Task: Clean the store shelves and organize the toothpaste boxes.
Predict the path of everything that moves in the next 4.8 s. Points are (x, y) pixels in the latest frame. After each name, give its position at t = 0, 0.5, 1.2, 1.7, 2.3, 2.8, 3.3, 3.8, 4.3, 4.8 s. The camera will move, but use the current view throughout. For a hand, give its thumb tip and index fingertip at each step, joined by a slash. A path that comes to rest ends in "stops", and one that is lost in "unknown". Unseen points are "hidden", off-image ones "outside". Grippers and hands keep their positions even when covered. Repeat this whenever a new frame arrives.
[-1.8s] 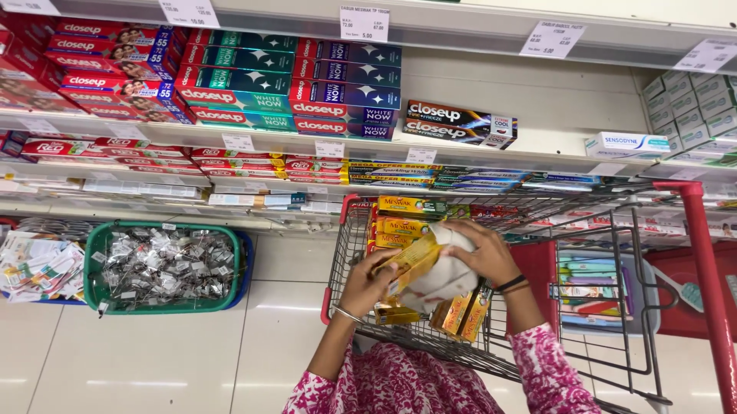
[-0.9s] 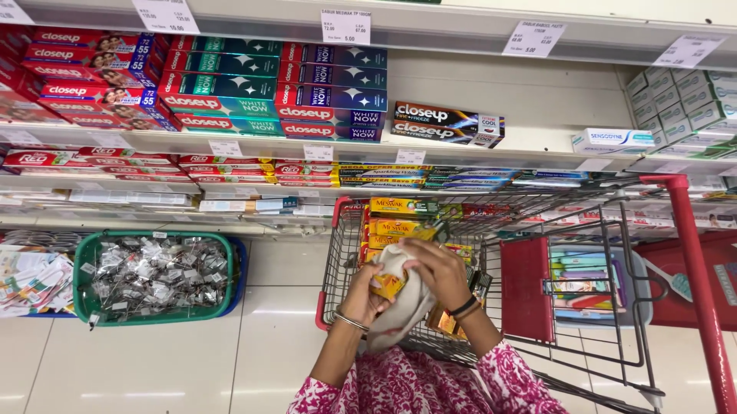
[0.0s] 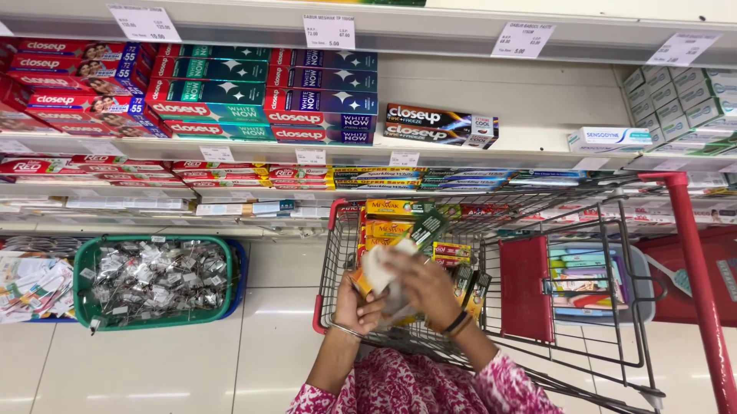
white cleaning cloth: (389, 279) (410, 271) (411, 249) (400, 235) stops
large yellow-green Meswak toothpaste box: (398, 252) (394, 250) (379, 251) (354, 204) outside outside outside outside outside outside
left hand: (356, 266)/(380, 273) (357, 266)/(385, 269) (339, 266)/(367, 269) (289, 223)/(277, 200) outside outside outside outside outside (316, 179)/(314, 156)
right hand: (406, 275)/(387, 256) (423, 255)/(411, 237) (423, 224)/(425, 205) (414, 189)/(418, 167) (163, 8)/outside outside outside outside outside (412, 193)/(419, 176)

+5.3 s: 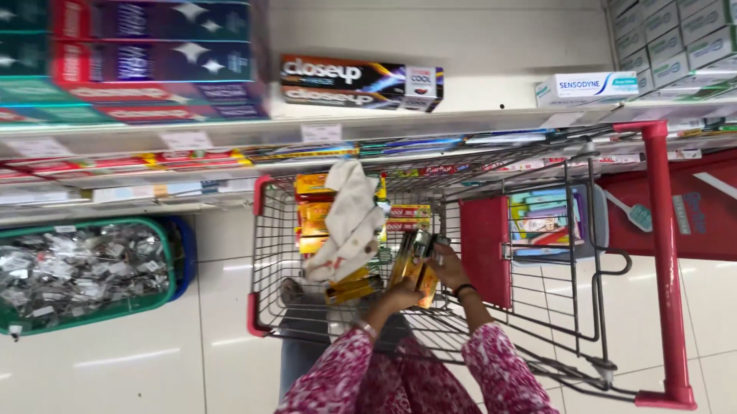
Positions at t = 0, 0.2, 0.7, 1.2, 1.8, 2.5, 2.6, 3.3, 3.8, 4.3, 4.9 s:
white cleaning cloth: (348, 224) (348, 224) (348, 224) (348, 224) (340, 213) (308, 201) (276, 227) (359, 195) (352, 196) (282, 246) (302, 230)
large yellow-green Meswak toothpaste box: (405, 262) (406, 267) (416, 266) (400, 247) (266, 230) (287, 220) (297, 208) (307, 238) (325, 232) (308, 234) (320, 247)
left hand: (424, 294)/(416, 291) (419, 298)/(403, 292) (419, 287)/(414, 290) (369, 260)/(357, 246) (207, 251)/(215, 239) (233, 246)/(251, 227) (242, 242)/(258, 223) (289, 256)/(276, 236) (284, 252)/(287, 249) (287, 253)/(290, 239) (289, 257)/(311, 248)
right hand: (423, 258)/(432, 244) (413, 262)/(426, 228) (420, 242)/(427, 223) (443, 227)/(450, 221) (361, 195)/(367, 190) (320, 203)/(317, 179) (292, 236)/(276, 220) (366, 186)/(352, 170) (348, 204)/(336, 185) (307, 251)/(293, 237) (329, 215)/(326, 200)

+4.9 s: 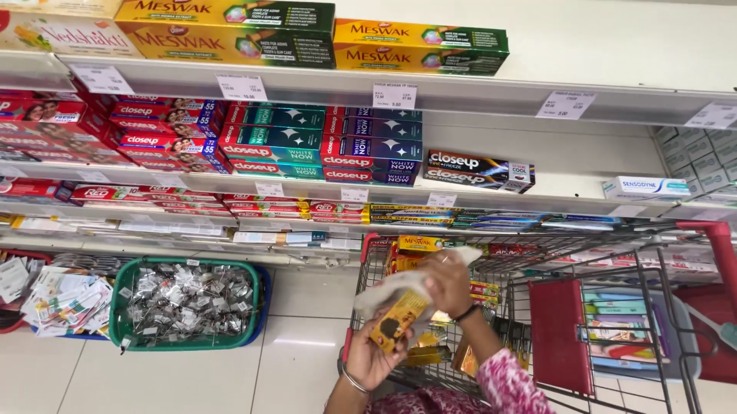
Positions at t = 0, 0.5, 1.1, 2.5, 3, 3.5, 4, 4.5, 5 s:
white cleaning cloth: (405, 287) (415, 295) (388, 271) (397, 283) (449, 263) (443, 266) (404, 281) stops
large yellow-green Meswak toothpaste box: (405, 313) (404, 317) (394, 310) (400, 309) (409, 309) (410, 297) (403, 273) (331, 206) (296, 155)
left hand: (379, 317)/(397, 313) (391, 312)/(401, 307) (389, 302)/(392, 301) (414, 328)/(393, 287) (412, 337)/(392, 294) (411, 324)/(395, 289) (347, 300)/(361, 270) (248, 227)/(253, 190) (212, 173)/(210, 135)
right hand: (422, 283)/(416, 274) (398, 295)/(392, 294) (408, 285)/(403, 270) (416, 298)/(411, 283) (447, 263)/(452, 250) (443, 275)/(426, 263) (474, 239)/(457, 236) (419, 176)/(408, 183) (367, 159)/(388, 91)

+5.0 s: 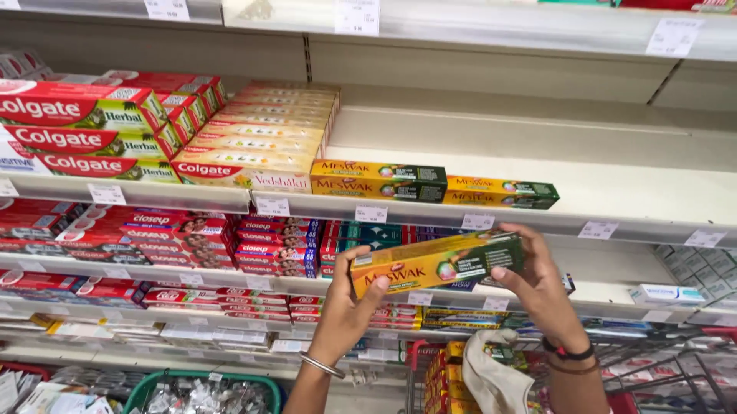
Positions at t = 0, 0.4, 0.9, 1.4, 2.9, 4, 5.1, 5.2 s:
white cleaning cloth: (495, 374) (495, 374) (495, 374) (495, 374) (495, 374) (495, 374) (544, 370) (544, 369)
large yellow-green Meswak toothpaste box: (436, 263) (406, 145) (388, 142) (388, 154) (405, 153) hidden hidden hidden
left hand: (385, 276)/(369, 250) (362, 162)/(343, 124) (346, 149)/(339, 127) (377, 189)/(370, 151) (469, 324)/(460, 297) outside outside outside/(456, 413)
right hand: (494, 267)/(502, 223) (456, 163)/(475, 125) (435, 154)/(443, 135) (431, 187)/(437, 155) (527, 311)/(526, 300) outside outside/(506, 405) outside/(505, 408)

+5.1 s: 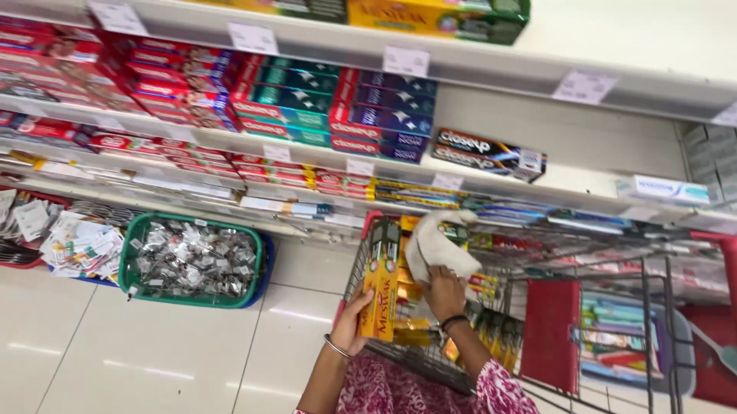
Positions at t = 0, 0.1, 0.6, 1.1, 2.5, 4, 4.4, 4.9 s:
white cleaning cloth: (440, 245) (435, 243) (392, 254) (408, 271) (402, 272) (404, 286) (419, 263) (424, 271)
large yellow-green Meswak toothpaste box: (380, 279) (371, 277) (386, 293) (390, 288) (394, 290) (379, 251) (395, 267) (394, 262)
left hand: (373, 291)/(382, 273) (363, 285)/(370, 270) (364, 279)/(389, 279) (374, 284)/(395, 281) (377, 269)/(394, 265) (381, 267)/(370, 246) (398, 288)/(386, 255) (394, 278)/(383, 246)
right hand: (421, 282)/(433, 269) (421, 280)/(428, 271) (398, 262)/(392, 252) (403, 247)/(404, 237) (404, 246)/(401, 236) (416, 293)/(412, 288) (419, 278)/(422, 262) (438, 249)/(448, 239)

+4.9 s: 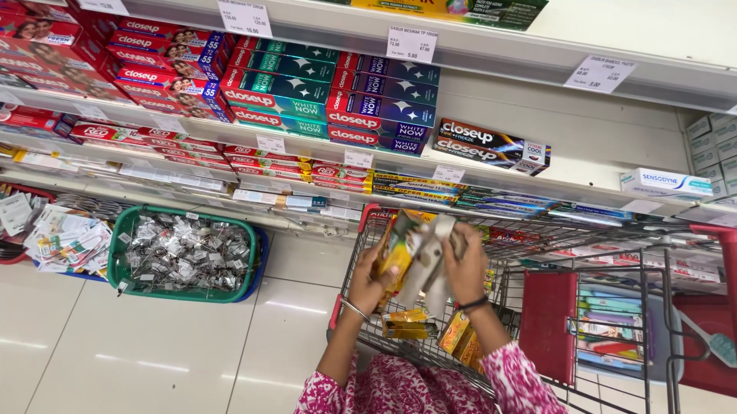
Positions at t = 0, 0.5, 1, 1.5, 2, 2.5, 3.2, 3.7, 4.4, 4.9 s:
white cleaning cloth: (430, 265) (426, 247) (429, 232) stops
large yellow-green Meswak toothpaste box: (398, 255) (387, 264) (403, 245) (344, 162) outside outside outside outside outside outside
left hand: (397, 271)/(387, 239) (382, 263)/(391, 251) (379, 258)/(355, 222) (273, 158)/(268, 117) outside outside outside outside outside outside
right hand: (442, 242)/(452, 232) (429, 240)/(430, 219) (447, 233)/(441, 228) (427, 195)/(431, 150) outside outside outside outside outside outside

